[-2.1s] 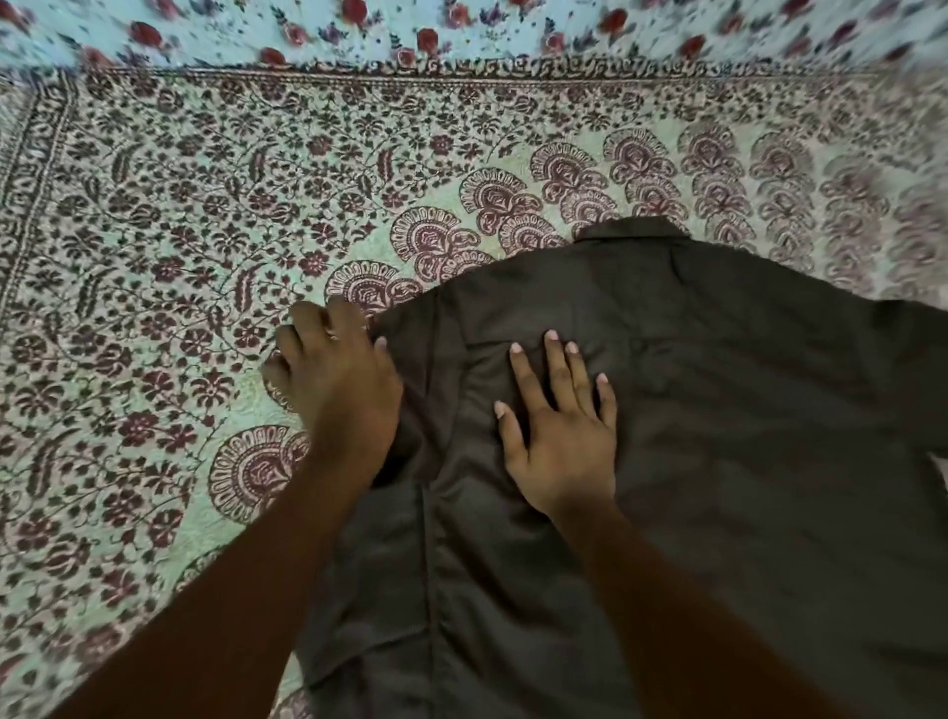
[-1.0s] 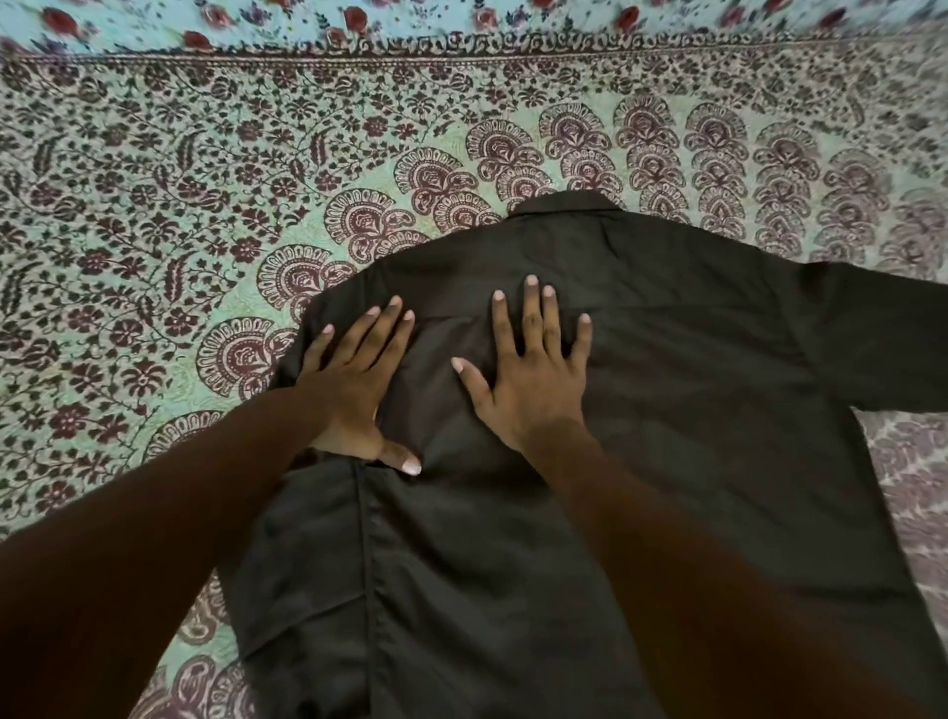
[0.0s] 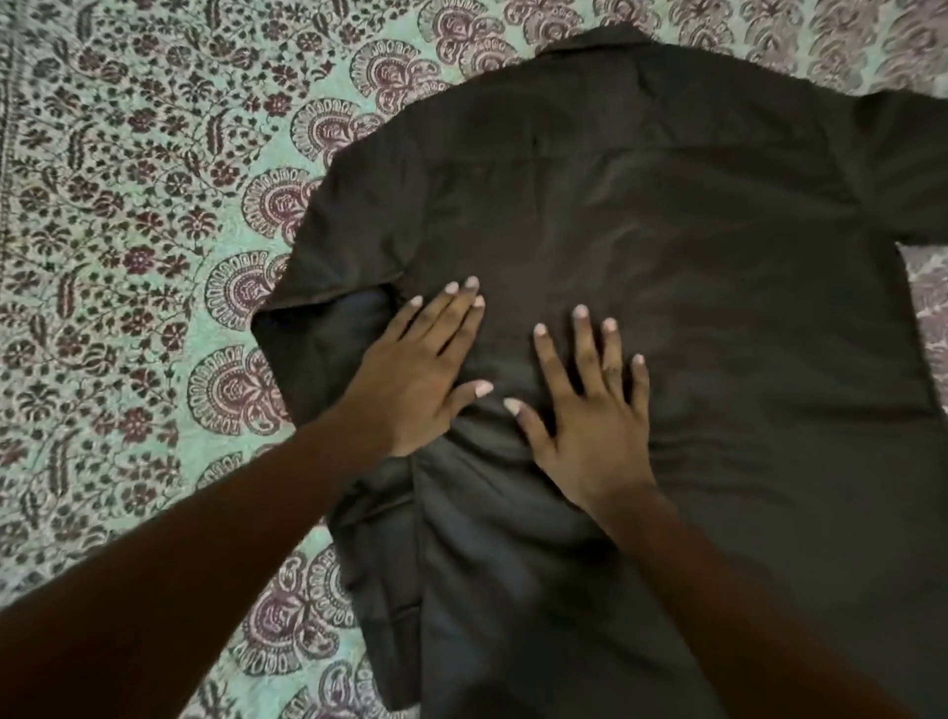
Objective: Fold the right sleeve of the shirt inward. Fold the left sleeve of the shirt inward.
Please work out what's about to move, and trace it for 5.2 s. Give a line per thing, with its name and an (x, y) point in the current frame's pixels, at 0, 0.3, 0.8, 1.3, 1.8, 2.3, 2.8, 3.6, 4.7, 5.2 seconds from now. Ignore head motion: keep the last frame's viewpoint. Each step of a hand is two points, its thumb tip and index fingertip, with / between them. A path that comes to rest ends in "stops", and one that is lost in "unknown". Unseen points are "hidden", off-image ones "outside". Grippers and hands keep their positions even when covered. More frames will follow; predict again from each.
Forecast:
dark brown long-sleeved shirt: (659, 393) (659, 393) (659, 393) (659, 393) (659, 393) (659, 393) (659, 393) (659, 393) (645, 471) (571, 410)
left hand: (492, 372)/(474, 294) (485, 486)/(450, 385) (488, 532)/(436, 406) (466, 586)/(427, 452) (524, 640)/(510, 513) outside/(578, 650) outside outside/(588, 702) (164, 607)/(172, 541) (119, 572)/(82, 507)
right hand: (515, 404)/(545, 333) (633, 427)/(705, 384) (558, 440)/(579, 377) (441, 417)/(444, 356) (615, 516)/(652, 456) (744, 701)/(812, 650) (877, 717)/outside outside/(897, 696) (284, 467)/(288, 437) (185, 296)/(221, 320)

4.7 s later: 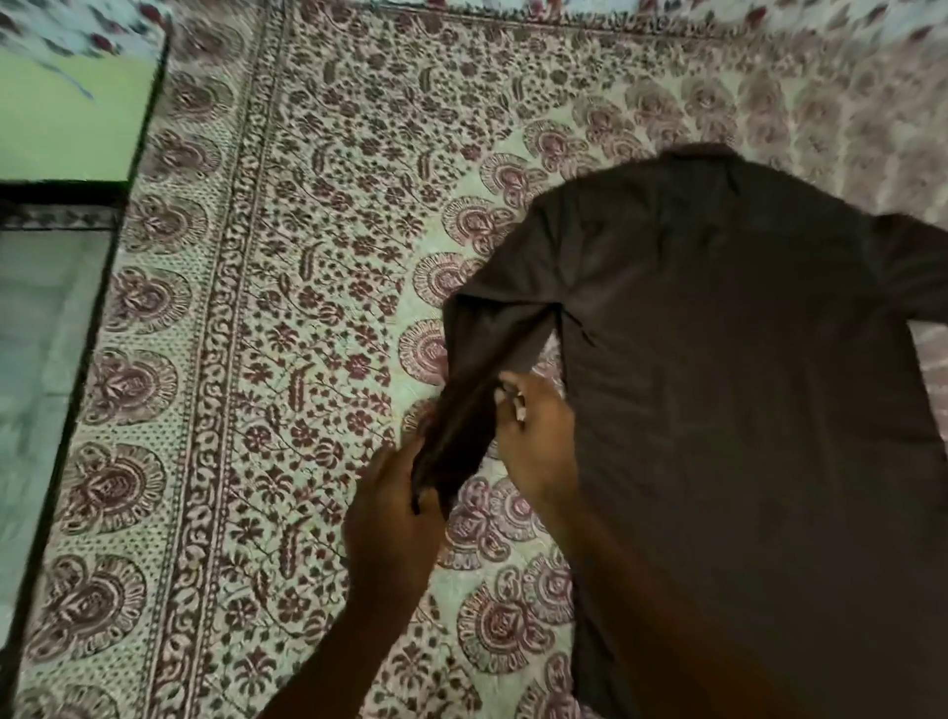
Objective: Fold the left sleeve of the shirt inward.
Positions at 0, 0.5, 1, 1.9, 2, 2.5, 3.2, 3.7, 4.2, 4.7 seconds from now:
dark brown long-sleeved shirt: (748, 437) (717, 390) (733, 401) (646, 350) (624, 349) (620, 342) (631, 324) (700, 361) stops
left hand: (418, 485)/(414, 443) (360, 465)/(337, 413) (283, 422)/(301, 385) (155, 260)/(158, 252) (154, 251)/(156, 244) (170, 258)/(173, 249) (223, 281)/(209, 257) (185, 283)/(168, 259) (184, 283)/(159, 243) (306, 295)/(297, 253)
right hand: (506, 398)/(500, 381) (418, 274)/(435, 296) (508, 305)/(521, 303) (381, 282)/(412, 273) (363, 285)/(386, 276) (354, 282)/(369, 252) (329, 236)/(345, 220) (207, 281)/(209, 246) (255, 281)/(246, 246) (411, 262)/(433, 237)

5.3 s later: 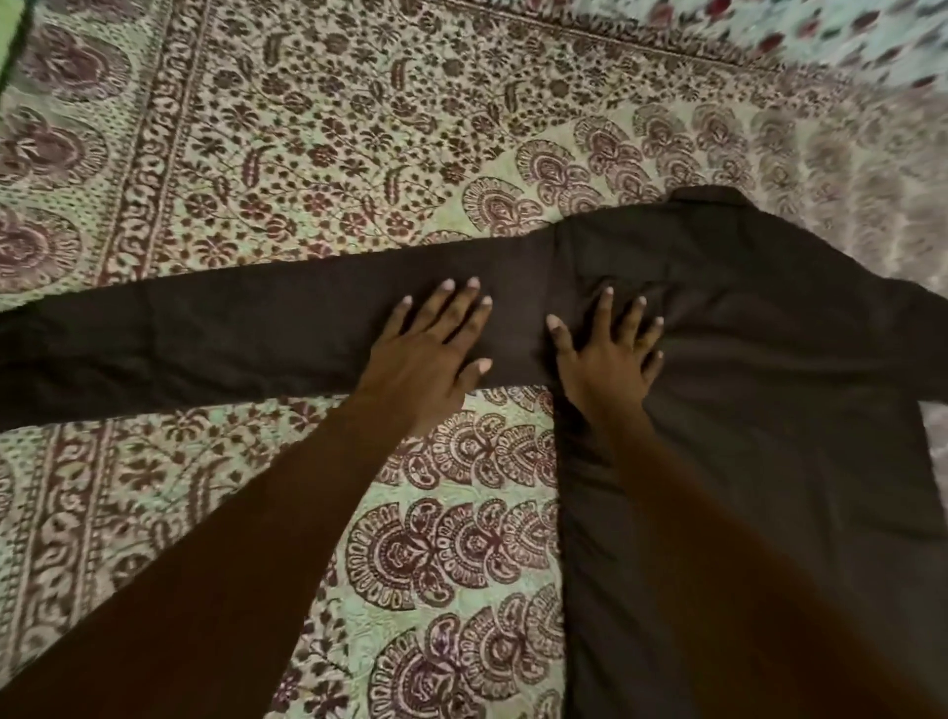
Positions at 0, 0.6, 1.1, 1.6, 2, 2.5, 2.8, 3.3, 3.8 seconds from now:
left hand: (485, 356)/(480, 298) (228, 372)/(203, 309) outside outside (70, 405)/(77, 328) (251, 382)/(248, 321) (432, 378)/(467, 308) (540, 410)/(529, 338) (617, 432)/(595, 347)
right hand: (557, 319)/(614, 294) (297, 319)/(368, 261) (60, 378)/(99, 307) (69, 377)/(96, 314) (215, 351)/(270, 300) (399, 369)/(424, 323) (524, 388)/(550, 347) (568, 569)/(577, 497) (671, 448)/(695, 401)

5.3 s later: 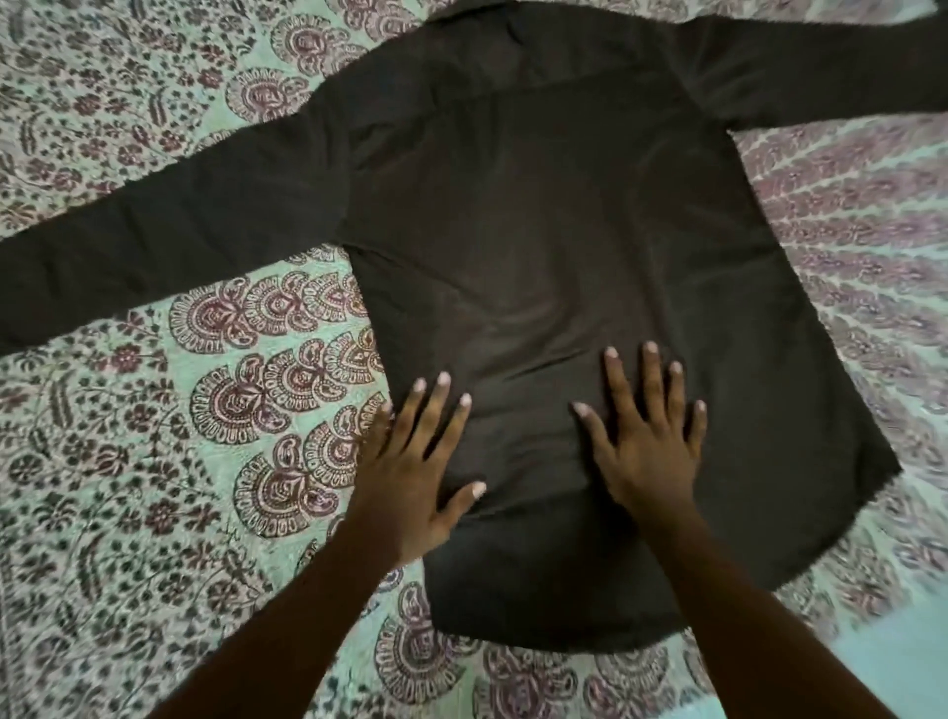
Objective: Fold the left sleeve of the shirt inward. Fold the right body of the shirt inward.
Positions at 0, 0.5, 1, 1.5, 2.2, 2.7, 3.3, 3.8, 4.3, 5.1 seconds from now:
left hand: (481, 478)/(461, 396) (519, 449)/(493, 376) (552, 494)/(527, 422) (607, 574)/(573, 493) (599, 542)/(568, 469) (673, 575)/(672, 498) (571, 613)/(547, 543) (525, 662)/(498, 596) (372, 681)/(355, 623) outside
right hand: (587, 408)/(621, 357) (506, 351)/(512, 299) (652, 433)/(678, 371) (817, 453)/(874, 412) (629, 484)/(624, 419) (830, 463)/(890, 422) (700, 564)/(726, 498) (619, 617)/(637, 553) (443, 657)/(446, 582) outside

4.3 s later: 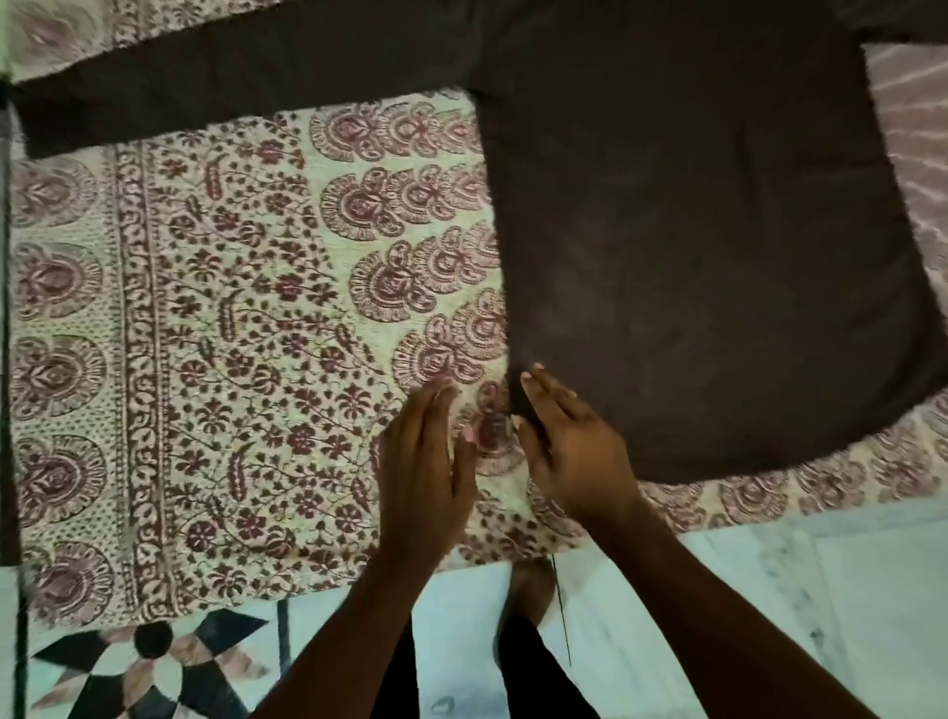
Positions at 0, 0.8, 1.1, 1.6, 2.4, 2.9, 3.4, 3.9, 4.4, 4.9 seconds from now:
dark brown long-sleeved shirt: (689, 170) (689, 170) (309, 35) outside (690, 100) (681, 137) (689, 133) (698, 126) (707, 116) (701, 86)
left hand: (460, 429)/(450, 386) (126, 237)/(89, 205) (117, 231)/(83, 199) (198, 98)/(131, 74) (580, 12)/outside (682, 43)/outside (715, 40)/outside outside (597, 33)/outside (581, 51)/outside
right hand: (522, 421)/(527, 376) (89, 154)/(94, 134) (80, 135)/(77, 121) outside outside outside outside outside outside outside

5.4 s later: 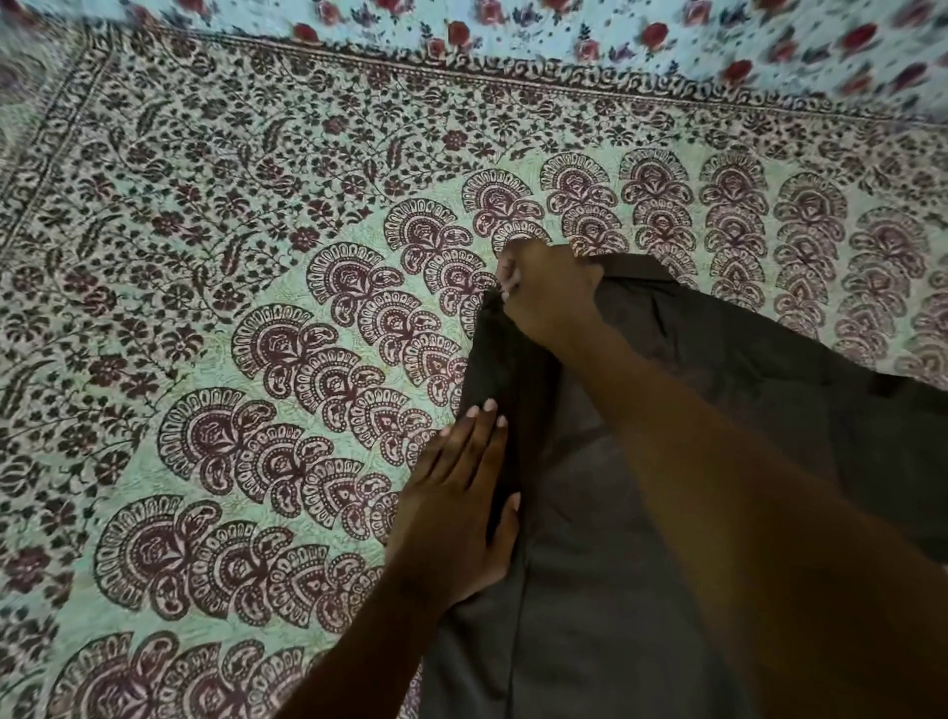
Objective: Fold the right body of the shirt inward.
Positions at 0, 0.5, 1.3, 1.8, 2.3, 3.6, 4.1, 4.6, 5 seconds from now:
dark brown long-sleeved shirt: (667, 578) (668, 588) (667, 620) (679, 611) (686, 594) (672, 600) stops
left hand: (509, 493)/(492, 417) (507, 488)/(491, 413) outside outside outside outside outside/(493, 618) outside/(494, 609) outside/(495, 605)
right hand: (514, 292)/(503, 281) (530, 362)/(547, 353) outside/(559, 653) outside outside outside/(455, 637) (508, 560)/(484, 460) (488, 394)/(483, 328) (524, 461)/(509, 389)

